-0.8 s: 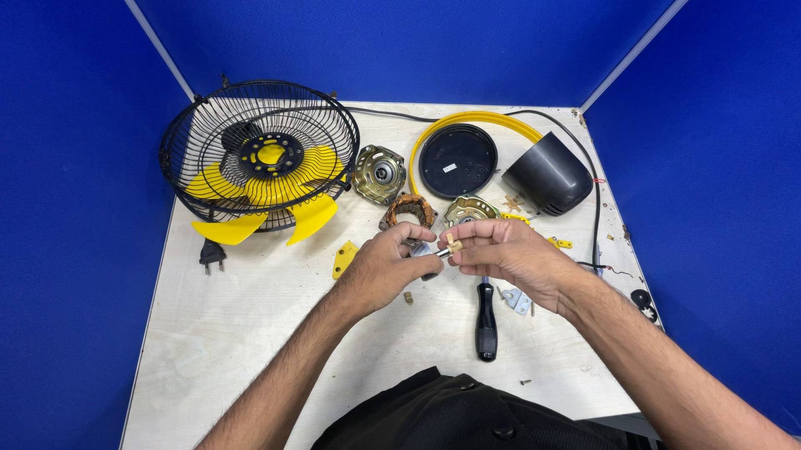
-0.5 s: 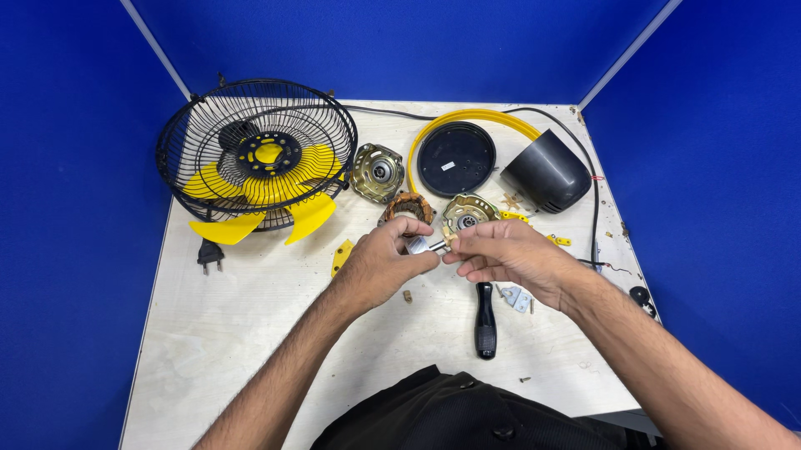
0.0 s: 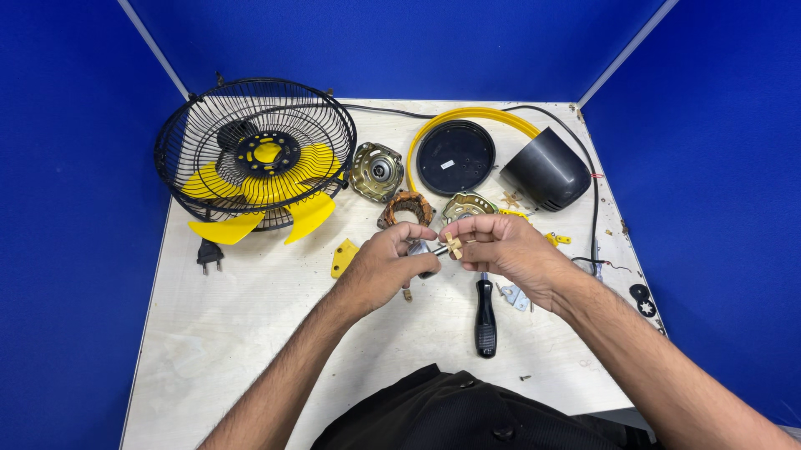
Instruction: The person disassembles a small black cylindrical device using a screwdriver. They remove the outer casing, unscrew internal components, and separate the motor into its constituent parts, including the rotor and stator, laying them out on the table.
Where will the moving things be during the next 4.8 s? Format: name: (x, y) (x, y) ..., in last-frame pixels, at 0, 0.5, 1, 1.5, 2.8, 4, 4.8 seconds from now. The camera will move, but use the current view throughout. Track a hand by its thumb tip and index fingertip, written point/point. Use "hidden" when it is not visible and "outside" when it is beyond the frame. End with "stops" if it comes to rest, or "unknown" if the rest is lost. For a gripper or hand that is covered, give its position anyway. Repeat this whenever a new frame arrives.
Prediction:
metal motor rotor with shaft: (419, 250) (418, 250) (420, 253) (411, 253) (428, 260) (459, 235) (434, 254)
beige star-shaped plastic spacer: (454, 247) (454, 244) (458, 257) (464, 233) hidden (400, 278) (401, 265)
left hand: (437, 266)/(429, 239) (435, 271)/(427, 237) (436, 272)/(430, 246) (430, 265)/(424, 243) (436, 250)/(422, 250) (409, 287)/(404, 269) (396, 280)/(393, 255)
right hand: (456, 252)/(444, 237) (458, 251)/(450, 239) (452, 241)/(452, 252) (469, 231)/(457, 229) (438, 286)/(434, 295) (458, 253)/(454, 257) (434, 278)/(433, 279)

